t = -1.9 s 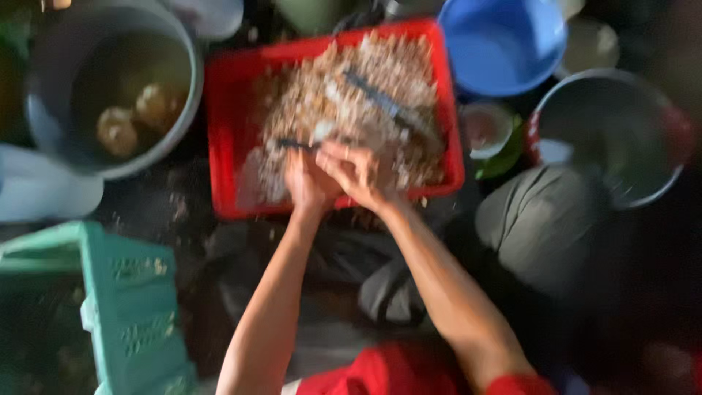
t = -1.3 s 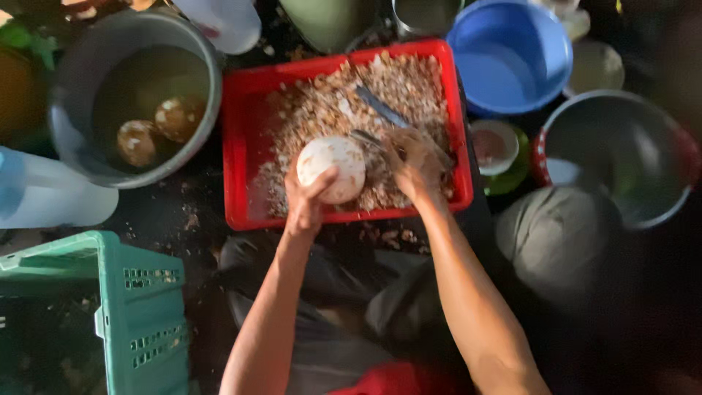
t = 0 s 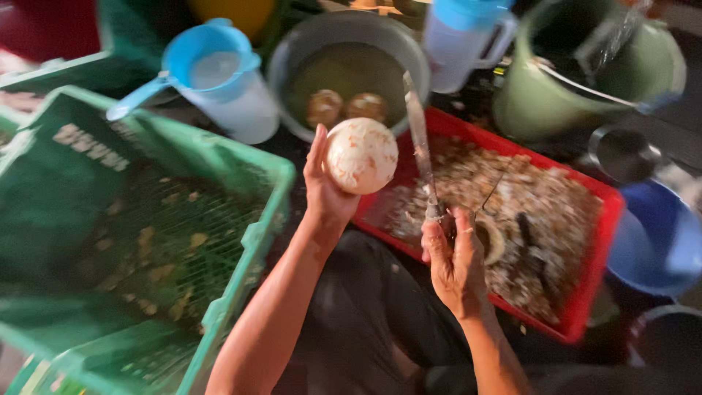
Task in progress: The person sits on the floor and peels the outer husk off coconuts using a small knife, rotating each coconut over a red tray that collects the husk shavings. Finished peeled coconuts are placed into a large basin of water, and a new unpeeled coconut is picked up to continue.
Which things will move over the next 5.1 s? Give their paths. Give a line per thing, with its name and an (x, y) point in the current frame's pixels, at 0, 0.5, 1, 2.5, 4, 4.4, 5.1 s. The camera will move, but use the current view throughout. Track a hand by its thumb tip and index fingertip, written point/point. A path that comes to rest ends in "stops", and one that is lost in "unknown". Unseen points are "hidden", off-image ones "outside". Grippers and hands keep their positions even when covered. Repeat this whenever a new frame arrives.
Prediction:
peeled white coconut: (360, 156) (262, 101) (221, 70) outside (466, 224) (496, 235) (495, 240)
kitchen knife: (423, 159) (261, 93) (237, 63) (417, 167) (500, 248) (511, 251) (501, 251)
left hand: (315, 132)/(348, 123) (212, 78)/(234, 73) (158, 38)/(206, 38) outside (438, 199)/(468, 200) (487, 210)/(485, 207) (522, 254)/(482, 225)
right hand: (430, 225)/(435, 208) (293, 150)/(294, 129) (263, 116)/(275, 104) (407, 198)/(408, 189) (505, 300)/(510, 284) (507, 293)/(520, 280) (496, 299)/(508, 291)

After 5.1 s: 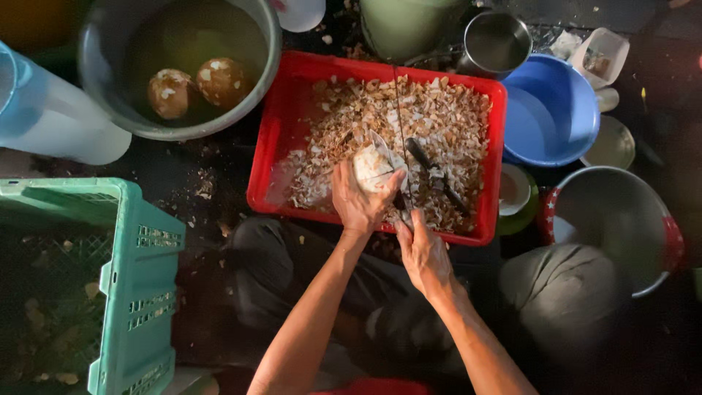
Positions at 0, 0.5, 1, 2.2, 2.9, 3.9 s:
peeled white coconut: (375, 169) (379, 173) (376, 174) (380, 191) (379, 196) (379, 187)
kitchen knife: (397, 176) (393, 178) (389, 186) (387, 149) stops
left hand: (402, 173)/(360, 158) (405, 184)/(362, 158) (386, 176)/(366, 161) (364, 186)/(361, 165) (365, 177)/(363, 158) (338, 191)/(353, 168)
right hand: (400, 226)/(411, 214) (393, 222)/(403, 214) (412, 219)/(396, 233) (409, 215)/(407, 172) (420, 216)/(416, 188) (403, 174)/(391, 148)

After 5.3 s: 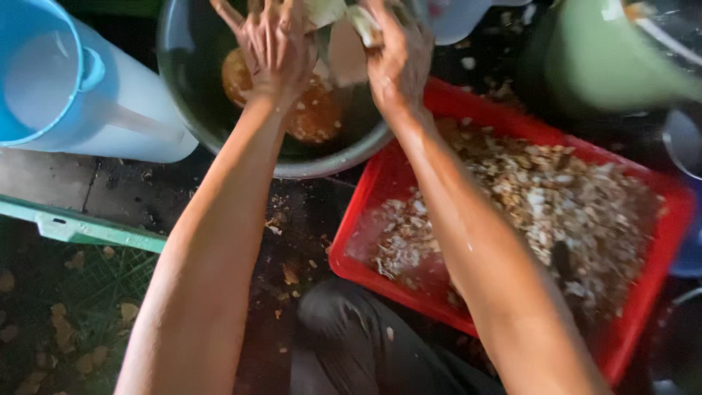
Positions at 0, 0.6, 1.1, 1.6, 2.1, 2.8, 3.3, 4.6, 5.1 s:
peeled white coconut: (342, 31) (586, 174) (698, 247) (660, 242) stops
kitchen knife: (565, 300) (565, 300) (565, 300) (565, 300) (565, 300) (565, 300) (573, 350) outside (605, 366)
brown unpeeled coconut: (313, 112) (313, 112) (297, 104) (344, 120) (550, 359) (543, 361) (548, 365) (517, 360) (496, 356)
left hand: (286, 25)/outside (550, 203)/(552, 139) (318, 130)/(301, 71) (361, 124)/(327, 78) (534, 365)/(536, 307) (537, 379)/(511, 303) (536, 379)/(527, 297) (525, 379)/(493, 303) (496, 365)/(455, 288)
right hand: (358, 27)/outside (688, 213)/(660, 196) outside outside (655, 338)/(642, 312) (543, 336)/(575, 324) (541, 352)/(561, 331) (563, 394)/(581, 379) (576, 360)/(589, 341)

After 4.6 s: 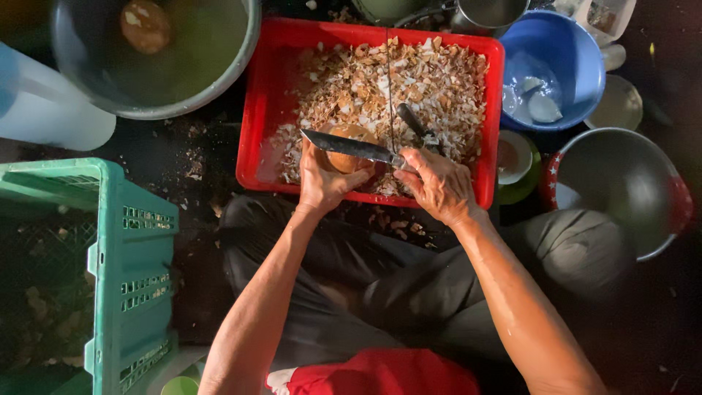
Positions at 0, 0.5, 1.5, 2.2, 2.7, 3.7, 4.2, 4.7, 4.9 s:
kitchen knife: (360, 149) (383, 118) (358, 139) (416, 100) (329, 152) (400, 109) (373, 113) (396, 134) (367, 120)
brown unpeeled coconut: (349, 150) (333, 153) (337, 150) (335, 154) (338, 146) (329, 152) stops
left hand: (372, 173)/(336, 128) (353, 174)/(298, 119) (365, 173)/(319, 123) (356, 176)/(324, 127) (359, 176)/(325, 124) (353, 176)/(317, 126) (357, 175)/(324, 123) (360, 179)/(298, 120) (356, 173)/(316, 125)
right hand: (398, 172)/(404, 155) (418, 159)/(426, 144) (388, 166)/(399, 159) (408, 144)/(414, 143) (369, 170)/(388, 167) (419, 126)/(433, 127) (398, 130)/(413, 122) (413, 149)/(418, 166) (403, 152)/(405, 161)

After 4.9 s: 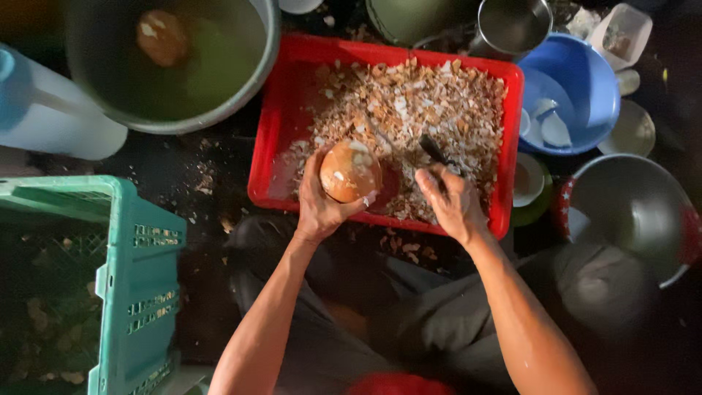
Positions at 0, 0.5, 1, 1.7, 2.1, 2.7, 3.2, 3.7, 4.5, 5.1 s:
kitchen knife: (395, 150) (368, 170) (382, 171) (392, 157) (342, 192) (371, 175) (369, 162) (446, 125) (347, 187) (430, 125)
left hand: (372, 195)/(332, 145) (374, 194)/(342, 144) (376, 194)/(336, 145) (371, 202)/(343, 143) (377, 191)/(341, 138) (375, 194)/(351, 139) (377, 192)/(332, 144) (367, 196)/(334, 136) (376, 195)/(341, 140) (369, 198)/(340, 140)
right hand: (422, 175)/(422, 184) (400, 182)/(413, 172) (414, 187)/(420, 187) (421, 183)/(428, 185) (379, 202)/(398, 190) (408, 181)/(428, 172) (402, 181)/(414, 179) (453, 146)/(467, 153) (385, 193)/(405, 176) (451, 145)/(465, 151)

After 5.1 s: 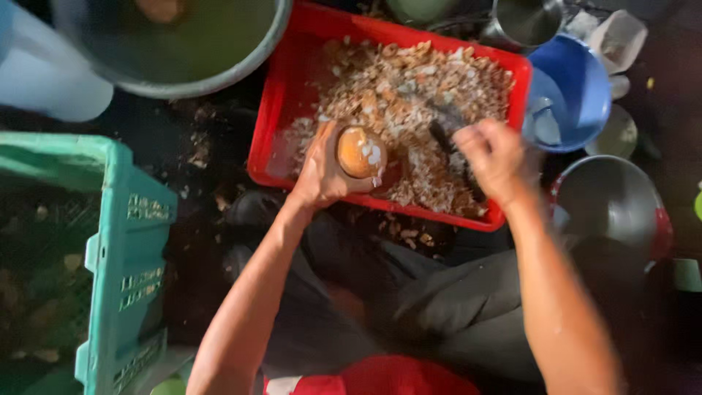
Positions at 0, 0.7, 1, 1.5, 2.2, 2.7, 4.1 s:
kitchen knife: (441, 112) (449, 122) (366, 153) (411, 120) (366, 155) (385, 147) (459, 119)
brown unpeeled coconut: (361, 153) (359, 159) (361, 154) (360, 154) (365, 154) (367, 156) (376, 166)
left hand: (377, 183)/(351, 122) (374, 187)/(355, 124) (385, 185)/(353, 134) (382, 184)/(330, 120) (383, 186)/(348, 124) (382, 185)/(349, 122) (385, 191)/(366, 128)
right hand: (462, 134)/(472, 141) (452, 139)/(467, 138) (405, 173)/(416, 169) (437, 149)/(443, 154) (401, 171)/(417, 170) (412, 174)/(423, 169) (461, 159)/(471, 152)

